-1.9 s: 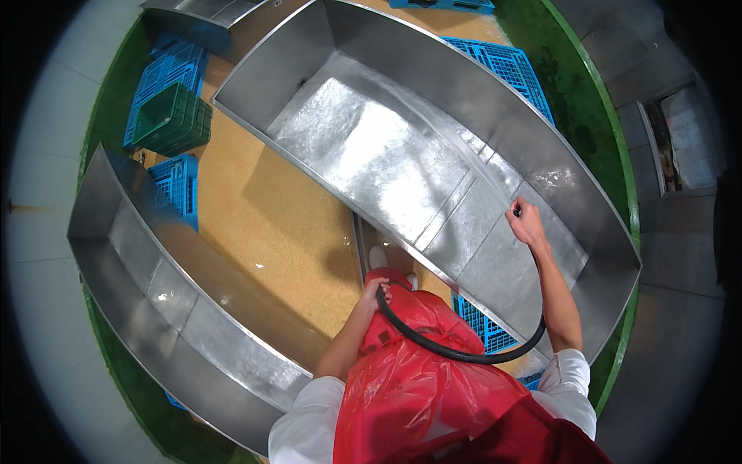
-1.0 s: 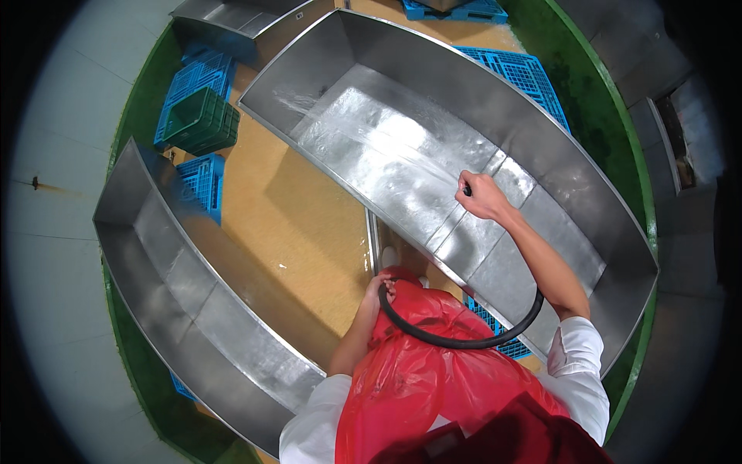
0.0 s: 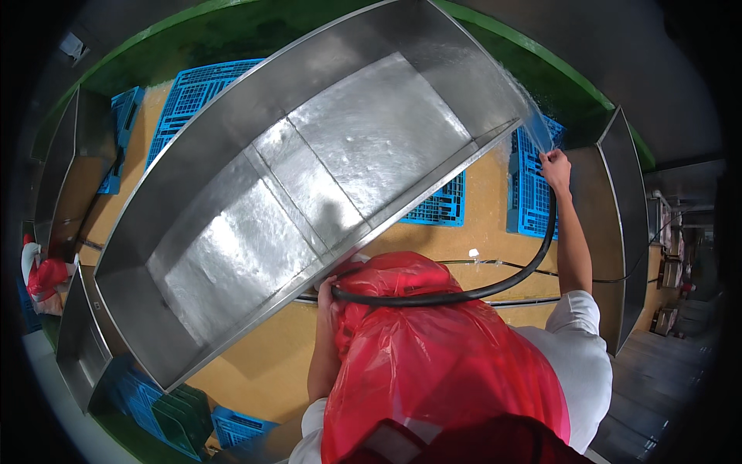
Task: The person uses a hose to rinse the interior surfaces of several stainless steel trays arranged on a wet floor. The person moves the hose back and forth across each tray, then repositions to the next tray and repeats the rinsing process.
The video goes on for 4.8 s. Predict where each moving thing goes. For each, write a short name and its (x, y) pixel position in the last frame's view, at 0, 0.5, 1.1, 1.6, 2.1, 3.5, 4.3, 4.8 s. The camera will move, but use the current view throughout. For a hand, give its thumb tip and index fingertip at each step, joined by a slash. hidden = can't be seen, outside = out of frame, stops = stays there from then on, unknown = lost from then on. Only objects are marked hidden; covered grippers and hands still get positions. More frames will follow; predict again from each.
black rubber hose with blue connector: (475, 295) (455, 295) (452, 307) (436, 293) (423, 294) (483, 147) (383, 159) (354, 229)
left hand: (335, 276)/(332, 280) (325, 286)/(323, 292) (320, 285)/(318, 286) (291, 305)/(276, 287) (286, 312)/(288, 300) (470, 152)/(473, 145) (364, 165)/(370, 159) (321, 254)/(323, 238)
right hand: (542, 153)/(548, 158) (484, 107)/(493, 109) (524, 144)/(533, 148) (513, 175)/(524, 177) (491, 184)/(504, 186) (499, 124)/(503, 130) (406, 160)/(410, 159) (362, 207)/(366, 206)

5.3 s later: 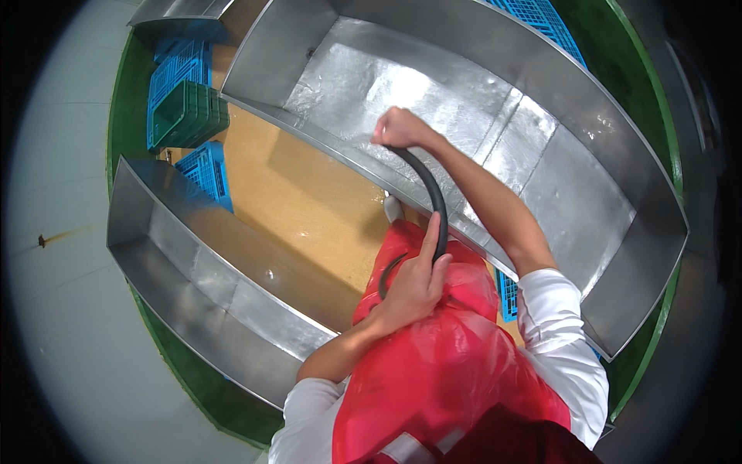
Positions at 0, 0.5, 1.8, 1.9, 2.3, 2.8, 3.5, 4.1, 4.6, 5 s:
black rubber hose with blue connector: (439, 209) (371, 160) (233, 238) (232, 252) (244, 311) (285, 372) (290, 364) (217, 325) (235, 337) (182, 301)
left hand: (448, 259)/(432, 214) (378, 197)/(355, 165) (246, 252)/(260, 243) (224, 271)/(236, 261) (201, 323)/(204, 317) (273, 407)/(277, 407) (299, 417)/(311, 424) (188, 344)/(192, 348) (244, 380)/(252, 385) (163, 319)/(165, 322)
right hand: (376, 140)/(380, 137) (320, 124)/(326, 121) (266, 201)/(262, 197) (294, 256)/(301, 264) (302, 298)/(315, 285) (279, 334)/(284, 326) (272, 320)/(276, 303) (244, 300)/(246, 285) (227, 295)/(232, 286) (204, 278)/(210, 267)

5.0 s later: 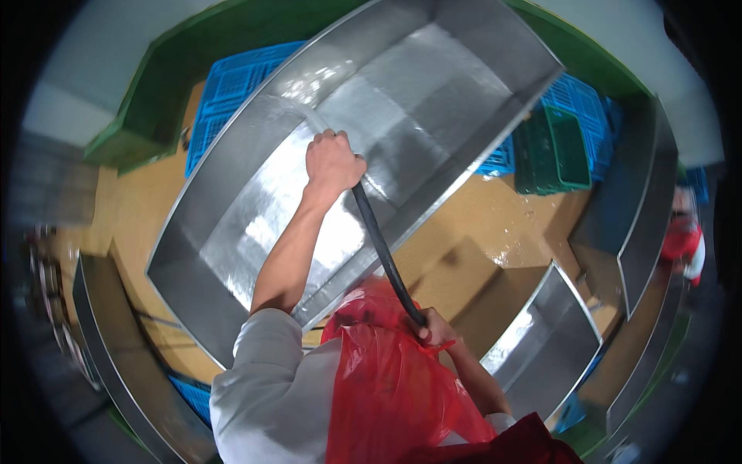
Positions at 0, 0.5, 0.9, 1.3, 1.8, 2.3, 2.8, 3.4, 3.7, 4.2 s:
black rubber hose with blue connector: (383, 252) (446, 220) (452, 213) (445, 226) (475, 246) (483, 354) (515, 364) (553, 411) (529, 430) (475, 430)
left hand: (351, 157)/(340, 150) (484, 125)/(477, 115) (491, 115)/(481, 105) (491, 109)/(468, 97) (532, 185)/(518, 177) (563, 227)/(552, 220) (580, 248)/(570, 243) (591, 291)/(587, 284) (624, 391)/(607, 390) (618, 409)/(625, 402)
right hand: (409, 327)/(418, 332) (428, 308)/(428, 309) (437, 299)/(432, 299) (433, 286)/(429, 284) (454, 285)/(452, 284) (527, 367)/(524, 367) (570, 370)/(567, 371) (587, 384)/(584, 384) (574, 404)/(571, 406) (403, 406)/(398, 409)

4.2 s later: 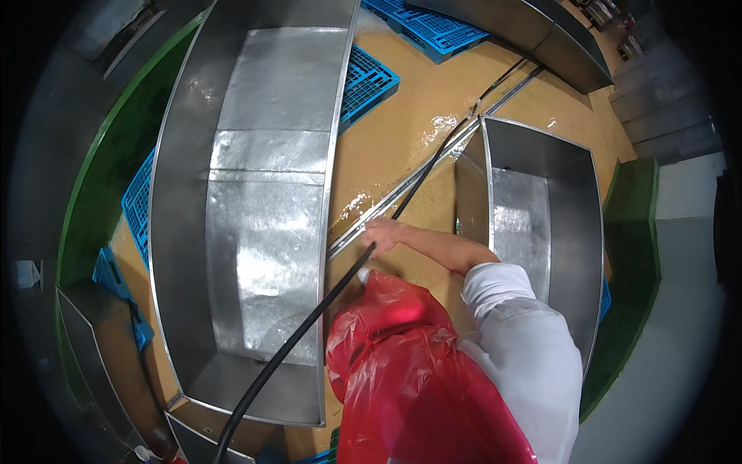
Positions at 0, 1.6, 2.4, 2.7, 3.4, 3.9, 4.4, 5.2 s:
black rubber hose with blue connector: (307, 325) (384, 13) (414, 69) (419, 73) (416, 29) (412, 27) (409, 30) (373, 58)
black supply hose with white binding: (501, 79) (501, 79) (457, 19) (445, 1) outside outside outside (445, 2)
left hand: outside (372, 18)/(376, 27) (411, 78)/(414, 88) (407, 88)/(410, 92) (416, 31)/(410, 31) (413, 28)/(406, 28) (410, 31)/(404, 32) (407, 26)/(403, 31)
right hand: (375, 257)/(372, 245) (387, 78)/(376, 84) (433, 5)/(435, 9) outside outside outside outside outside

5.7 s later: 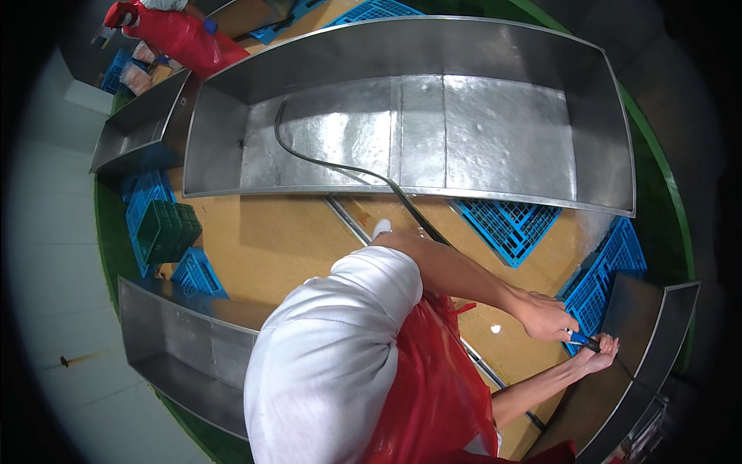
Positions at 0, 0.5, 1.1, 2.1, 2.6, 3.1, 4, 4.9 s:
black rubber hose with blue connector: (408, 205) (422, 198) (421, 183) (420, 184) (328, 178) (291, 171) (144, 114) (123, 151)
black supply hose with white binding: (617, 357) (628, 369) (602, 357) hidden hidden hidden hidden hidden
left hand: (564, 340)/(565, 335) (573, 346)/(571, 341) (566, 343)/(562, 338) (488, 301)/(491, 290) (292, 146)/(287, 152) (269, 176)/(271, 172) (143, 112)/(139, 115) (109, 146)/(110, 145)
right hand: (618, 340)/(610, 354) (620, 349)/(609, 363) (610, 347)/(610, 342) (617, 335)/(615, 329) (598, 315)/(595, 306) (458, 184)/(446, 207) unknown

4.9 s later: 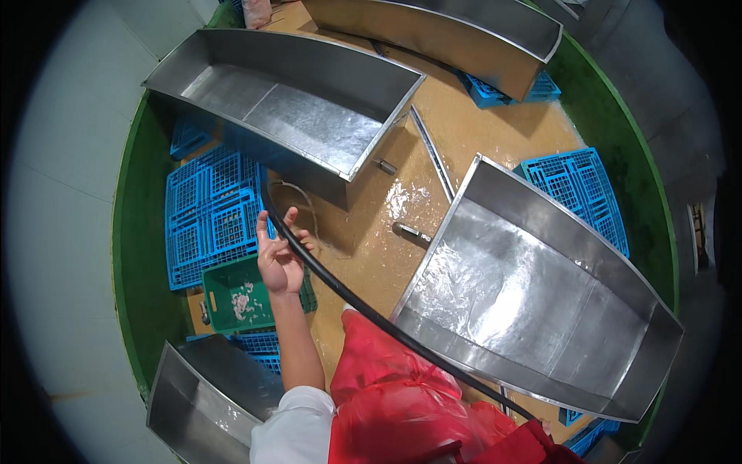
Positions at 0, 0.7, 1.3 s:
black rubber hose with blue connector: (365, 309) (314, 253) (375, 222)
left hand: (277, 228)/(266, 208) (268, 134)/(279, 133) (329, 97)/(326, 96)

